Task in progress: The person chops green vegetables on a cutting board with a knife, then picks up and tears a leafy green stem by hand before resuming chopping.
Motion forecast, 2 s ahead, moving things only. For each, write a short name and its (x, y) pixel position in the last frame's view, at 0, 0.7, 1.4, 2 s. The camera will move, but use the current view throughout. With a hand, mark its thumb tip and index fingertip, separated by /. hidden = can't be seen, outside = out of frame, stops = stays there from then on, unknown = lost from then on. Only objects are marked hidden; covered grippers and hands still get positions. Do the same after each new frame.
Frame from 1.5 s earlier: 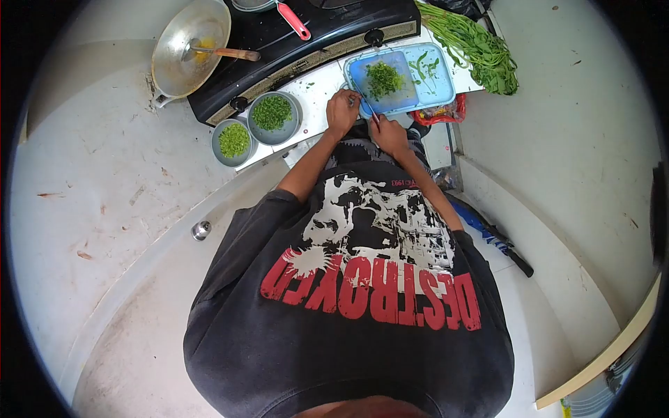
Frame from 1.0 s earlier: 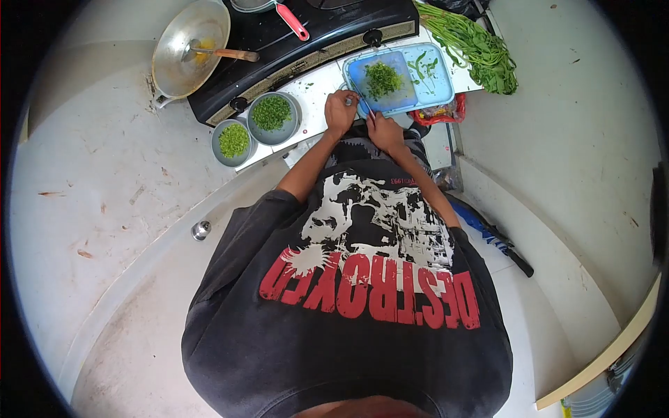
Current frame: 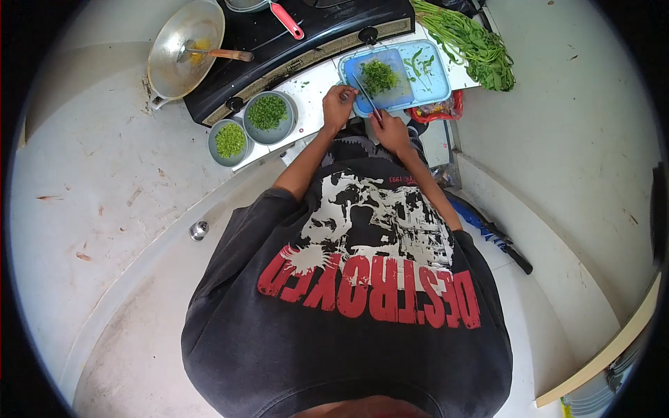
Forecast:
small knife with red handle: (372, 104) (387, 89) (405, 101) (454, 108)
left hand: (355, 92)/(353, 90) (353, 84)/(353, 75) (367, 80)/(372, 65) (403, 80)/(403, 75)
right hand: (370, 117)/(378, 119) (384, 97)/(394, 101) (403, 110)/(410, 115) (449, 116)/(445, 120)

